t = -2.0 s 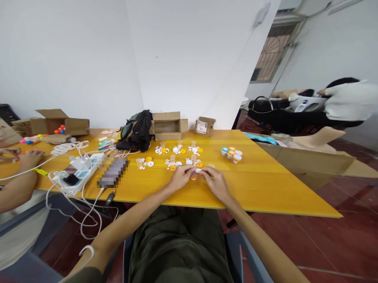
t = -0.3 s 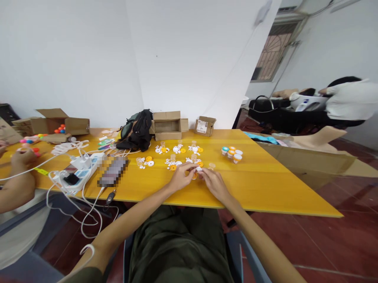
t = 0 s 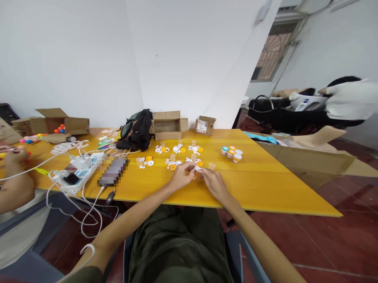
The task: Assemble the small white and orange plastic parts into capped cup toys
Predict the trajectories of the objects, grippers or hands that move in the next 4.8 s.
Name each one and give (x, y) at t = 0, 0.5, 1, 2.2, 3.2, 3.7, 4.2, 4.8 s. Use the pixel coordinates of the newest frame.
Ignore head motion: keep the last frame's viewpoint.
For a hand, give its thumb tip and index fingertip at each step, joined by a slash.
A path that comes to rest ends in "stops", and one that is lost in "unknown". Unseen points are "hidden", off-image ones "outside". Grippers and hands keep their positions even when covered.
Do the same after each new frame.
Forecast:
white plastic disc: (198, 168) (196, 170) (198, 168) (207, 165) (201, 167) (201, 167) (202, 167) (209, 168)
left hand: (192, 171)/(199, 169) (190, 172)/(196, 172) (200, 169)/(200, 169) (201, 174)/(204, 169) (203, 168)/(201, 168) (204, 168)/(201, 169) (204, 168)/(202, 169) (203, 174)/(202, 173)
right hand: (199, 171)/(196, 177) (200, 175)/(194, 177) (199, 168)/(201, 180) (206, 164)/(204, 168) (202, 167)/(201, 176) (203, 166)/(203, 175) (204, 166)/(203, 176) (210, 169)/(208, 171)

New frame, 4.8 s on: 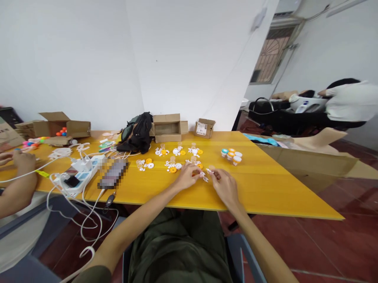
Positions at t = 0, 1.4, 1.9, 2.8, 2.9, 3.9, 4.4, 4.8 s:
white plastic disc: (209, 171) (198, 170) (197, 174) stops
orange plastic cap: hidden (197, 170) (195, 174) (194, 175) (194, 175) (190, 175) stops
left hand: (203, 176)/(202, 176) (202, 174)/(202, 169) (198, 179)/(199, 173) (197, 180)/(196, 175) (196, 180)/(196, 175) (191, 180)/(196, 176) (193, 176)/(195, 178) (193, 178)/(197, 178)
right hand: (209, 171)/(207, 174) (200, 169)/(195, 170) (195, 175)/(196, 175) (192, 177)/(194, 175) (192, 177)/(194, 175) (195, 176)/(196, 172) (194, 178)/(193, 174) (195, 176)/(192, 172)

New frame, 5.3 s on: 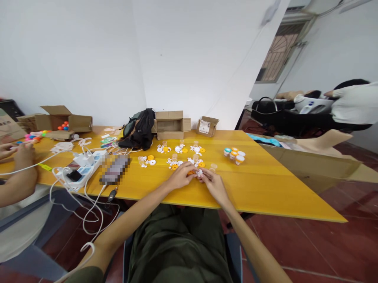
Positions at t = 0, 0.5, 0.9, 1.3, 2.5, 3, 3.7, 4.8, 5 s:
left hand: (194, 175)/(199, 174) (194, 175)/(199, 176) (194, 175)/(199, 176) (194, 175)/(201, 174) (196, 174)/(197, 175) (196, 173)/(197, 174) (196, 173)/(196, 174) (202, 186)/(201, 178) (203, 180)/(202, 178)
right hand: (198, 173)/(194, 169) (199, 173)/(196, 167) (199, 173)/(195, 167) (200, 172)/(196, 166) (199, 172)/(194, 168) (198, 173)/(194, 167) (198, 173)/(194, 168) (204, 169)/(200, 165) (206, 168)/(201, 165)

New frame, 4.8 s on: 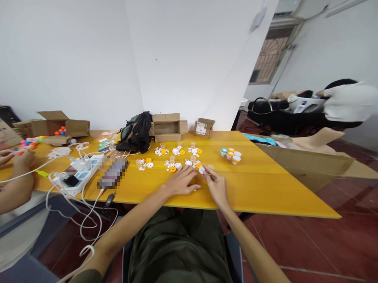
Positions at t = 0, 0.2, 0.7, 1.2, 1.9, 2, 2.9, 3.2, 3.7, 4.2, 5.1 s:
white plastic disc: (202, 170) (202, 169) (197, 173) (197, 173) (197, 172) (197, 172) (183, 176) (186, 176) (189, 181) (191, 180) hidden
left hand: (200, 188)/(199, 179) (200, 181)/(200, 179) (199, 177)/(200, 171) (198, 176)/(199, 172) (197, 176)/(200, 171) (197, 176)/(200, 171) (184, 179)/(186, 177) (187, 180)/(188, 177) (190, 186)/(193, 181) (190, 183)/(194, 179) (195, 176)/(197, 177)
right hand: (201, 170)/(197, 166) (203, 169)/(198, 166) (198, 173)/(195, 169) (200, 173)/(196, 172) (206, 170)/(205, 172) (207, 170)/(206, 171) (205, 170)/(205, 171) (204, 170)/(205, 171) (202, 172)/(202, 172) (200, 173)/(199, 173) (198, 175)/(197, 173)

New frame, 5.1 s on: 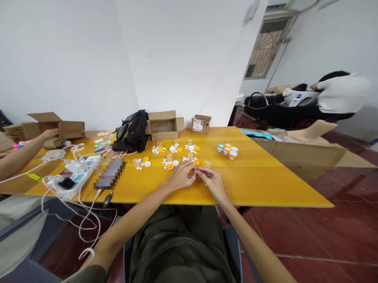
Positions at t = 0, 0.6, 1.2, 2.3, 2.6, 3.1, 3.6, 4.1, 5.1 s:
clear plastic cup: (208, 164) (208, 164) (208, 164) (208, 164) (208, 164) (208, 164) (208, 164) (210, 165) (220, 157)
left hand: (193, 173)/(195, 174) (194, 173)/(196, 174) (194, 172)/(195, 175) (195, 174)/(197, 179) (195, 173)/(197, 177) (192, 173)/(198, 174) (203, 185)/(205, 172) (210, 187)/(211, 169) (213, 161)/(216, 159)
right hand: (196, 172)/(195, 170) (197, 172)/(194, 169) (197, 172)/(194, 170) (203, 176)/(197, 176) (205, 179)/(200, 178) (203, 180)/(199, 182) (210, 169)/(211, 169) (211, 163)/(209, 163) (220, 154)/(216, 158)

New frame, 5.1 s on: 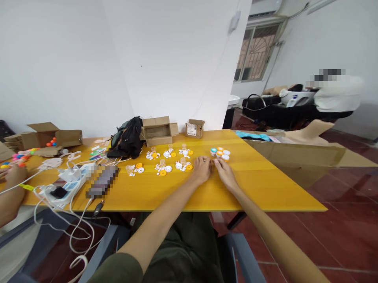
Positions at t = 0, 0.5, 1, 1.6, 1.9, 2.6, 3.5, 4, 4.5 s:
clear plastic cup: (213, 162) hidden hidden hidden hidden (202, 145) stops
left hand: (208, 165)/(211, 163) (206, 155)/(207, 154) unknown
right hand: (213, 158)/(210, 163) (214, 159)/(211, 165) (214, 159)/(209, 165) (215, 158)/(208, 163) (210, 162)/(207, 167) (186, 170)/(186, 164) (175, 168)/(172, 169) (178, 168)/(176, 170) (186, 163)/(183, 161)

